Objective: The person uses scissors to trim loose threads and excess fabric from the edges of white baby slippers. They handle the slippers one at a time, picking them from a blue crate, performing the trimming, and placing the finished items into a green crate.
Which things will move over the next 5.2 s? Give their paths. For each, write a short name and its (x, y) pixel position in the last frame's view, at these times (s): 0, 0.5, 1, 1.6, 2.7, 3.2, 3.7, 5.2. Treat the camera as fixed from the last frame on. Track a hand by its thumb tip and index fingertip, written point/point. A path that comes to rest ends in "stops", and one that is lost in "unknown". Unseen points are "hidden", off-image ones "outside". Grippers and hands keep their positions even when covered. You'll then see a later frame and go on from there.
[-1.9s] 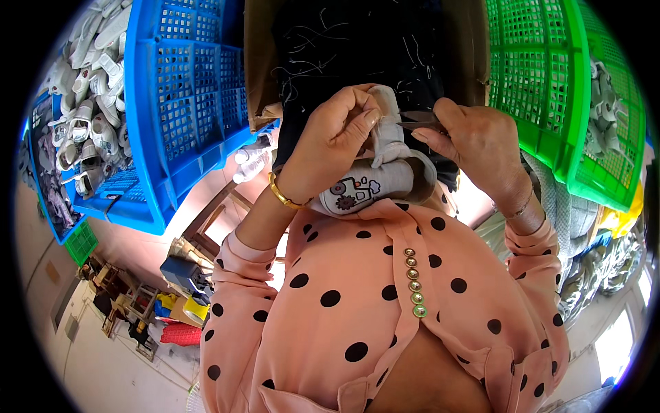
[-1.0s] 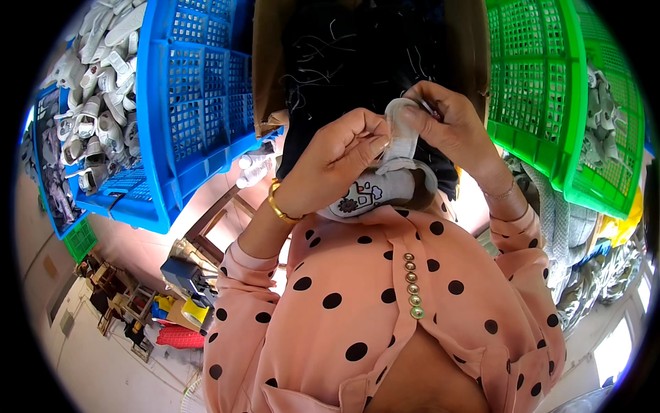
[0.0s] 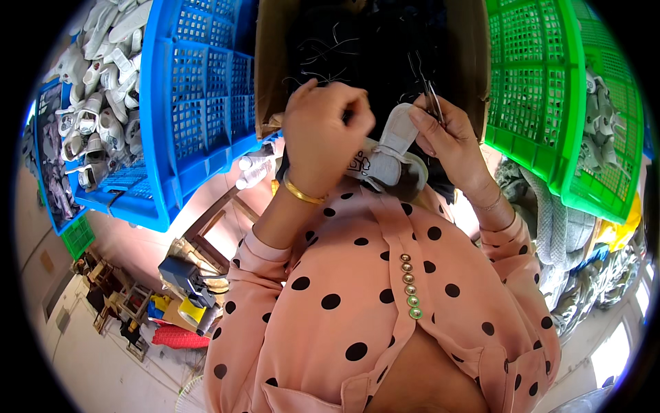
small metal thread scissors: (433, 101) (425, 112) (444, 97) (425, 123) (415, 125) (430, 106) (429, 107) (402, 113)
left hand: (367, 103)/(366, 96) (385, 118)/(389, 110) (331, 85)/(330, 74) (397, 132)/(397, 122) (395, 138)/(397, 129) (396, 140)/(395, 134) (347, 92)/(345, 85) (376, 117)/(374, 111)
right hand: (410, 114)/(411, 123) (402, 115)/(408, 118) (423, 108)/(422, 117) (415, 138)/(453, 132) (413, 136)/(448, 135) (420, 119)/(431, 117) (407, 112)/(406, 121) (401, 126)/(432, 122)

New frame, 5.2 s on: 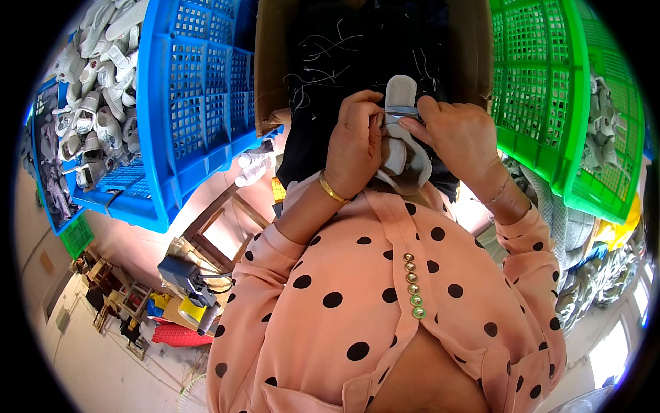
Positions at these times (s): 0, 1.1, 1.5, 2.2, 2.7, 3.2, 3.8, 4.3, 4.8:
small metal thread scissors: (406, 112) (419, 105) (413, 123) (405, 120) (404, 121) (403, 123) (408, 123) (403, 122) (401, 121)
left hand: (380, 115)/(378, 109) (370, 128)/(368, 114) (378, 127)/(379, 120) (377, 123)/(377, 116) (377, 124)/(377, 118) (376, 124)/(375, 117) (380, 135)/(375, 118) (378, 130)/(379, 122) (374, 128)/(376, 123)
right hand: (405, 124)/(436, 121) (399, 111)/(403, 125) (406, 135)/(437, 126) (404, 132)/(431, 125) (403, 133)/(430, 127) (401, 133)/(428, 128) (405, 134)/(433, 132) (402, 134)/(429, 127) (399, 133)/(424, 128)

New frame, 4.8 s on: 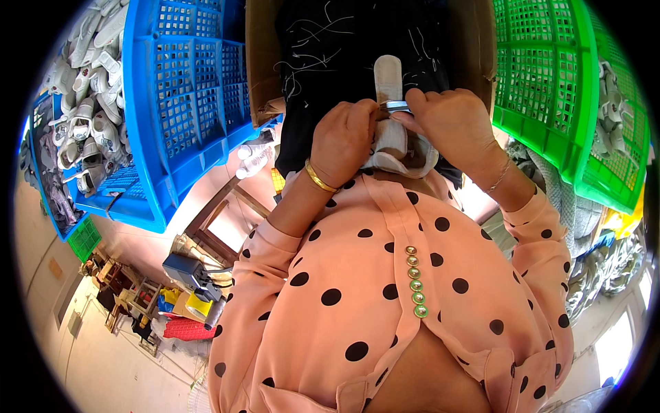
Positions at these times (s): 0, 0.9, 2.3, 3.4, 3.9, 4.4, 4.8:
white baby slipper with strap and cartoon print: (392, 139) (386, 143) (416, 152) (407, 146) (405, 142) (408, 153) (402, 145)
small metal thread scissors: (400, 105) (416, 91) (438, 72) (425, 114) (423, 97) (419, 103) (425, 99)
left hand: (372, 113)/(373, 108) (365, 123)/(357, 88) (410, 132)/(406, 113) (398, 110)/(392, 108) (386, 117)/(389, 104) (392, 132)/(397, 124) (380, 120)/(379, 119)
right hand: (399, 118)/(425, 111) (390, 105)/(386, 101) (422, 72)/(396, 83) (426, 123)/(454, 119) (404, 104)/(413, 122) (401, 108)/(409, 128) (408, 105)/(416, 126)

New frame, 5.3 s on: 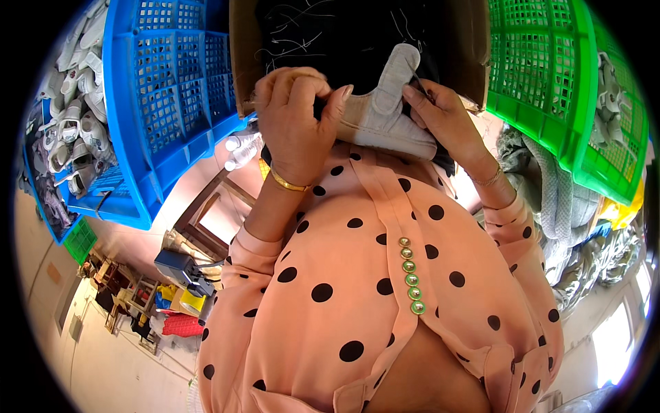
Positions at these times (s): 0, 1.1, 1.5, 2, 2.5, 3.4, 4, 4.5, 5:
small metal thread scissors: (421, 88) (410, 126) (398, 123) (409, 115) (410, 124) (394, 121) (392, 123) (418, 77) (429, 58)
left hand: (337, 88)/(331, 87) (368, 123)/(366, 117) (373, 125)/(370, 121) (298, 94)/(298, 83) (370, 132)/(378, 122) (369, 126)/(370, 119) (369, 129)/(370, 122) (322, 103)/(322, 104) (383, 86)/(372, 56)
right hand: (402, 90)/(410, 109) (408, 137)/(437, 129) (399, 133)/(429, 124) (403, 126)/(424, 127) (406, 136)/(436, 127) (393, 130)/(427, 126) (391, 131)/(422, 123) (411, 88)/(424, 96) (408, 67)/(409, 81)

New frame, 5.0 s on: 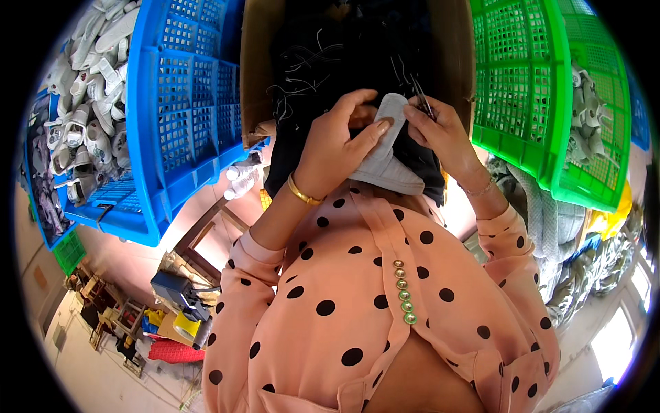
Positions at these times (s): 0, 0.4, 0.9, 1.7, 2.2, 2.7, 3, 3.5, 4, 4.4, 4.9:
white baby slipper with strap and cartoon print: (384, 160) (372, 173) (371, 181) (372, 179) (368, 179) (365, 179) (366, 179) (364, 180) (362, 180) (365, 180) (368, 180)
small metal thread scissors: (423, 100) (414, 133) (401, 140) (440, 86) (401, 146) (396, 152) (395, 152) (391, 153) (391, 154) (386, 153) (402, 128)
left hand: (383, 125)/(374, 99) (369, 125)/(370, 132) (366, 131)/(367, 140) (366, 141)/(364, 149) (354, 138)/(355, 145) (350, 139)/(352, 144) (351, 140)/(352, 145) (348, 140)/(348, 150) (343, 137)/(344, 148) (349, 139)/(351, 148) (355, 141)/(355, 151)
right hand: (404, 109)/(405, 121) (405, 148)/(438, 136) (399, 154)/(434, 145) (416, 109)/(438, 96) (387, 162)/(423, 149) (385, 164)/(422, 158) (384, 165)/(420, 159) (379, 166)/(412, 162) (382, 169)/(415, 160) (383, 166)/(419, 159) (382, 155)/(402, 136)

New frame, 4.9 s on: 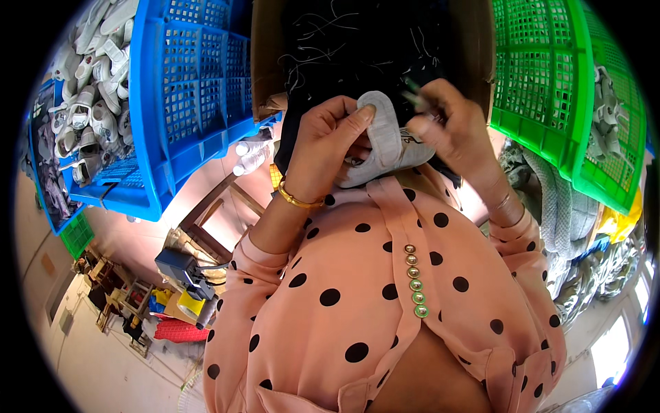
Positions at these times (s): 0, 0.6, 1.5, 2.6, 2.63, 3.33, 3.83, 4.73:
white baby slipper with strap and cartoon print: (385, 153) (388, 153) (383, 144) (389, 147) (389, 147) (388, 149) (389, 145) (391, 132)
small metal thread scissors: (421, 99) (417, 99) (426, 90) (410, 104) (410, 106) (408, 112) (416, 107) (424, 61)
left hand: (372, 109)/(371, 121) (386, 131)/(391, 122) (353, 99)/(344, 73) (381, 119)/(386, 110) (381, 119)/(386, 110) (380, 129)/(385, 115) (376, 107)/(377, 99) (387, 122)/(382, 110)
right hand: (400, 125)/(421, 109) (395, 111)/(404, 111) (405, 106)/(410, 118) (410, 119)/(442, 116) (410, 119)/(443, 116) (402, 126)/(437, 121) (395, 115)/(399, 123) (405, 72)/(398, 88)

